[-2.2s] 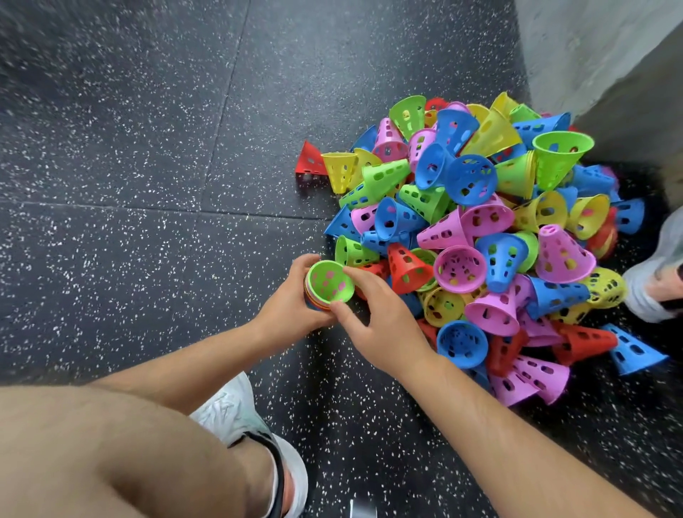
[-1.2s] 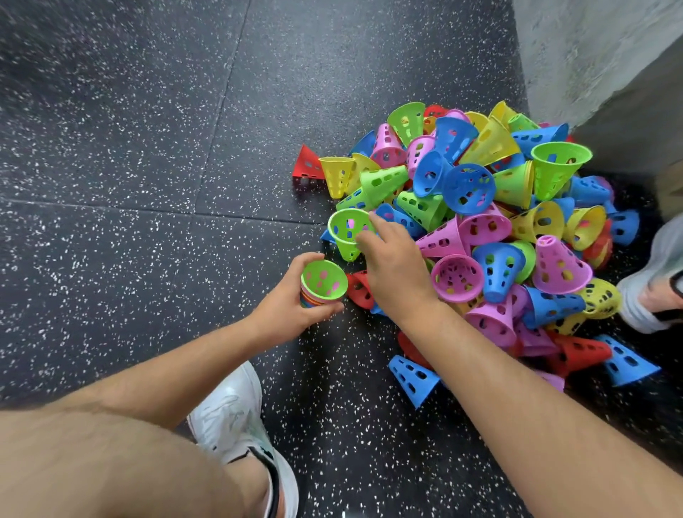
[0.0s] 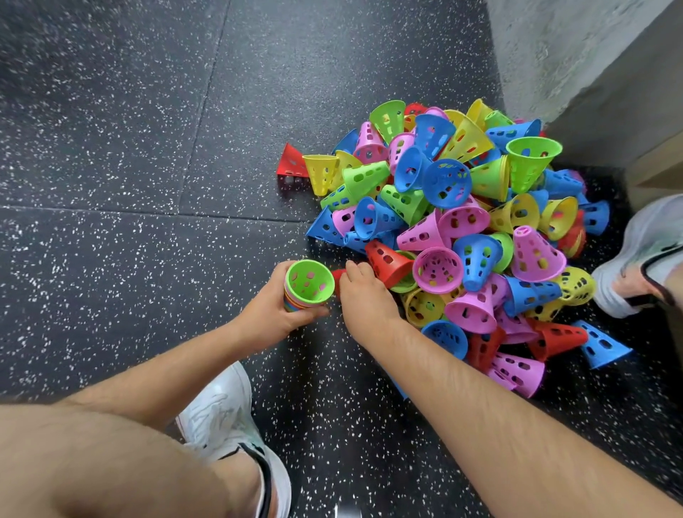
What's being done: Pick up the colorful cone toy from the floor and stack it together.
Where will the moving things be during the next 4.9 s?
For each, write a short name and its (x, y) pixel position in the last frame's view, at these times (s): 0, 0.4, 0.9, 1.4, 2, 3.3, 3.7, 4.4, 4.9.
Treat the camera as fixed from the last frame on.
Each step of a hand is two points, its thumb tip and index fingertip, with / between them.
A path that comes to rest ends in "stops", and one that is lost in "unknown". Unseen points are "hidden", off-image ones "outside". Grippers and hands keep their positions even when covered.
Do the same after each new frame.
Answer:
stack of colorful cones: (306, 286) (305, 283) (311, 291) (317, 298) (312, 296) (307, 290) (313, 293) (361, 361) (370, 371)
red cone: (338, 282) (354, 247) (314, 288) hidden hidden hidden hidden hidden hidden
blue cone: (360, 312) (360, 312) (360, 312) (369, 309) (363, 285) (310, 284) hidden hidden hidden
red cone: (388, 264) (388, 264) (388, 264) (388, 264) (388, 264) (343, 268) (332, 268) (378, 376) hidden
blue cone: (400, 389) (400, 389) (400, 389) (400, 389) (400, 389) (400, 389) (400, 389) (411, 384) (450, 397)
left hand: (325, 314)/(309, 270) (326, 313)/(307, 267) (326, 319)/(313, 274) (333, 330)/(322, 280) (329, 326)/(318, 277) (322, 317)/(310, 274) (329, 319)/(320, 275) (368, 400)/(373, 342) (374, 407)/(381, 350)
right hand: (353, 300)/(344, 275) (341, 267)/(367, 251) (326, 316)/(344, 281) (391, 332)/(370, 302) (393, 294)/(391, 284) (360, 268)/(356, 266) (356, 272)/(352, 263) (403, 381)/(417, 391) (458, 396)/(454, 411)

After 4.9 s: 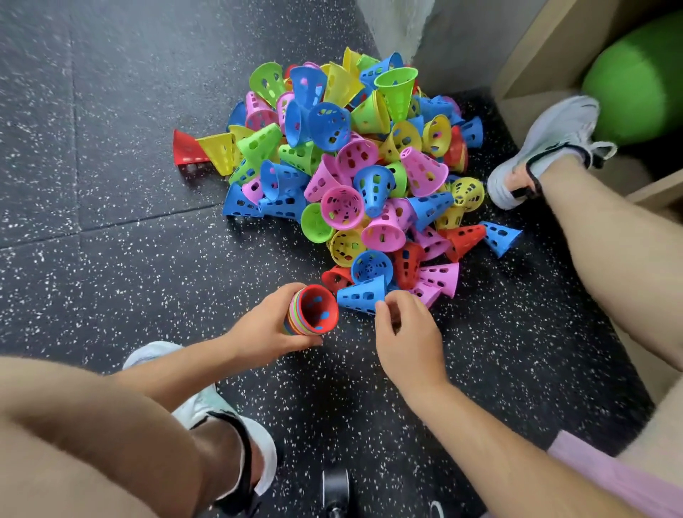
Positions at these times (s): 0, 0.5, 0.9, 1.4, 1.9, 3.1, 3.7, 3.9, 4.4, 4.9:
stack of colorful cones: (309, 312) (325, 297) (325, 295) (322, 291) (316, 289) (311, 287) (302, 281) (287, 256) (274, 248) (251, 222)
blue cone: (363, 296) (336, 290) hidden hidden hidden hidden hidden hidden hidden hidden
blue cone: (371, 268) (371, 268) (372, 271) (370, 275) (348, 257) (316, 280) hidden hidden hidden hidden
red cone: (337, 280) (337, 280) (337, 280) (337, 280) (337, 280) (367, 249) (308, 274) hidden hidden hidden
pink cone: (343, 207) (343, 207) (343, 207) (343, 207) (343, 207) (343, 207) (343, 207) (343, 207) (305, 200) (246, 159)
left hand: (321, 341)/(315, 291) (346, 327)/(332, 282) (342, 324)/(326, 283) (334, 320)/(321, 273) (331, 318)/(318, 271) (327, 315)/(311, 269) (321, 310)/(303, 270) (306, 286)/(286, 248) (292, 275)/(273, 238) (275, 242)/(251, 211)
right hand: (382, 302)/(383, 315) (350, 309)/(348, 298) (372, 305)/(372, 288) (384, 279)/(385, 278) (375, 265)/(373, 260) (382, 278)/(380, 258) (322, 301)/(315, 270) (340, 261)/(329, 239) (329, 229)/(322, 221) (277, 176)/(276, 170)

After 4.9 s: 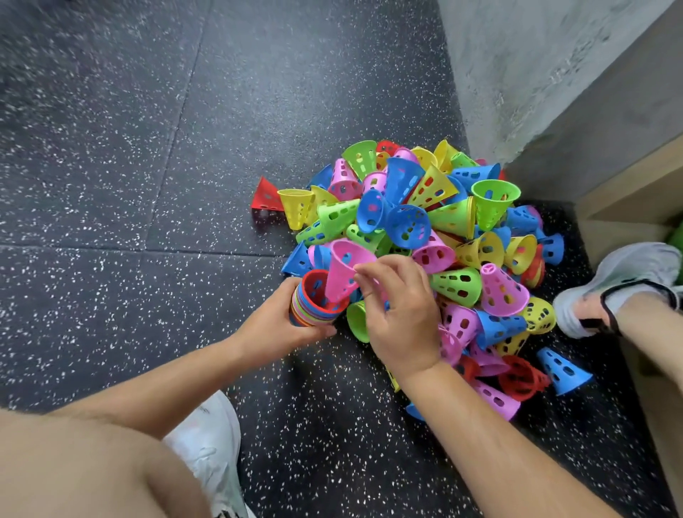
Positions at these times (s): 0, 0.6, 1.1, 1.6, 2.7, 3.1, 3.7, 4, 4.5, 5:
stack of colorful cones: (316, 301) (273, 240) (248, 216) (266, 216) (253, 215) (255, 215) (266, 219) (267, 219) (268, 221) (257, 239)
pink cone: (347, 268) (276, 231) hidden hidden hidden hidden hidden hidden hidden hidden
red cone: (266, 197) (266, 197) (260, 193) (273, 160) (258, 203) hidden hidden hidden hidden hidden
yellow cone: (296, 207) (296, 207) hidden hidden (280, 158) (261, 199) hidden hidden hidden hidden
yellow cone: (321, 201) (321, 201) (321, 201) (321, 201) (321, 201) (321, 201) (321, 201) (296, 178) (276, 204) hidden
blue cone: (336, 264) (336, 264) (336, 264) (336, 264) (336, 264) (336, 264) (336, 264) (336, 264) (336, 264) (320, 236)
left hand: (335, 332)/(318, 288) (292, 265)/(272, 233) (266, 236)/(247, 211) (283, 236)/(262, 210) (268, 236)/(249, 211) (270, 239)/(252, 211) (279, 242)/(260, 214) (280, 240)/(263, 211) (282, 244)/(264, 214) (270, 263)/(253, 233)
right hand: (363, 276)/(363, 269) (302, 211)/(290, 195) (261, 191)/(251, 188) (291, 162)/(284, 159) (288, 154)/(288, 158) (258, 204)/(266, 182) (321, 195)/(325, 189) (311, 178)/(312, 180) (283, 218)/(281, 208) (295, 262)/(284, 252)

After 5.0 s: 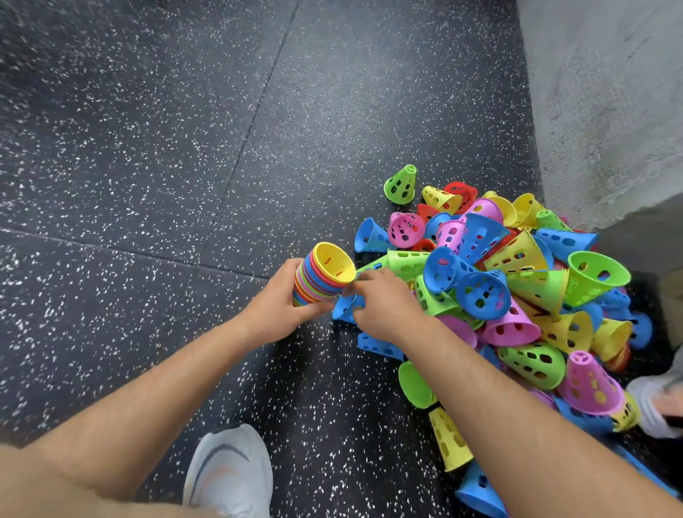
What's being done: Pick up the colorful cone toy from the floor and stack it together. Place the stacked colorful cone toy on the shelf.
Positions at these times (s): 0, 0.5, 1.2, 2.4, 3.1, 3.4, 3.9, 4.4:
stack of colorful cones: (321, 277) (320, 273) (364, 202) (400, 207) (525, 319) hidden hidden hidden
blue cone: (384, 285) (377, 250) (375, 191) hidden hidden hidden hidden hidden
green cone: (401, 186) (401, 186) (403, 172) (437, 147) (535, 223) hidden hidden hidden
left hand: (333, 306)/(316, 268) (332, 301)/(314, 265) (372, 233)/(356, 207) (407, 242)/(387, 209) (482, 354)/(459, 266) unknown
right hand: (356, 306)/(344, 292) (394, 260)/(392, 257) (410, 173)/(408, 167) (420, 166)/(450, 140) (569, 238)/(551, 194) unknown

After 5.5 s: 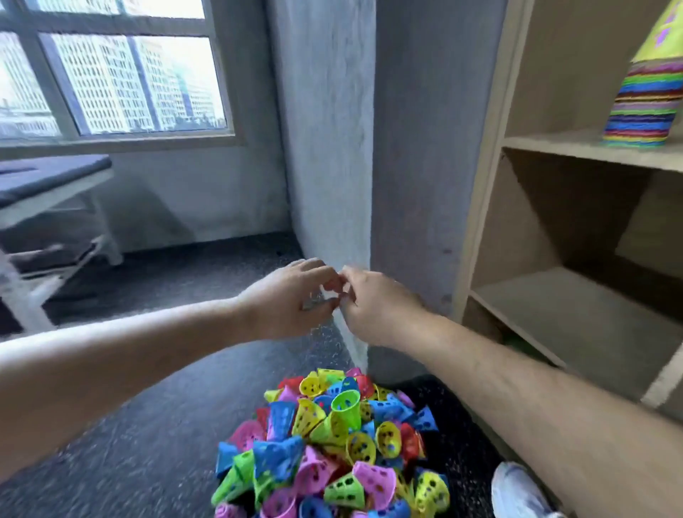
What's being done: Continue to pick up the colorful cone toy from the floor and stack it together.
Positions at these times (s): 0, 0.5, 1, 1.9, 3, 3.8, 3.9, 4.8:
pink cone: outside outside outside outside outside outside outside (210, 508)
left hand: (335, 302)/(338, 294) outside outside outside outside outside outside outside
right hand: (344, 290)/(340, 288) outside outside outside outside outside outside (207, 513)/(207, 514)

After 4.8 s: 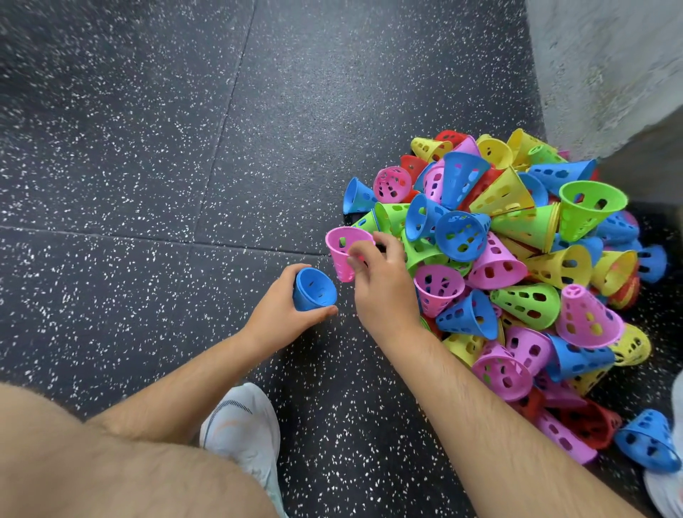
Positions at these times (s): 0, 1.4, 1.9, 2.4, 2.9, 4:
blue cone: (313, 292) (319, 219) (327, 240) (324, 241) (308, 251) (341, 284)
pink cone: (347, 250) (330, 216) hidden hidden hidden hidden
blue cone: (359, 197) (343, 169) (334, 235) hidden hidden hidden
green cone with blue cone inside: (367, 222) (367, 222) (367, 222) (352, 234) (335, 204) (346, 279)
left hand: (337, 310)/(316, 272) (350, 231)/(326, 206) (352, 257)/(331, 226) (348, 258)/(328, 227) (334, 269)/(312, 235) (359, 311)/(339, 271)
right hand: (354, 258)/(352, 258) (361, 167)/(355, 163) (367, 232)/(362, 218) (366, 231)/(367, 218) (345, 224)/(346, 185) (396, 296)/(394, 276)

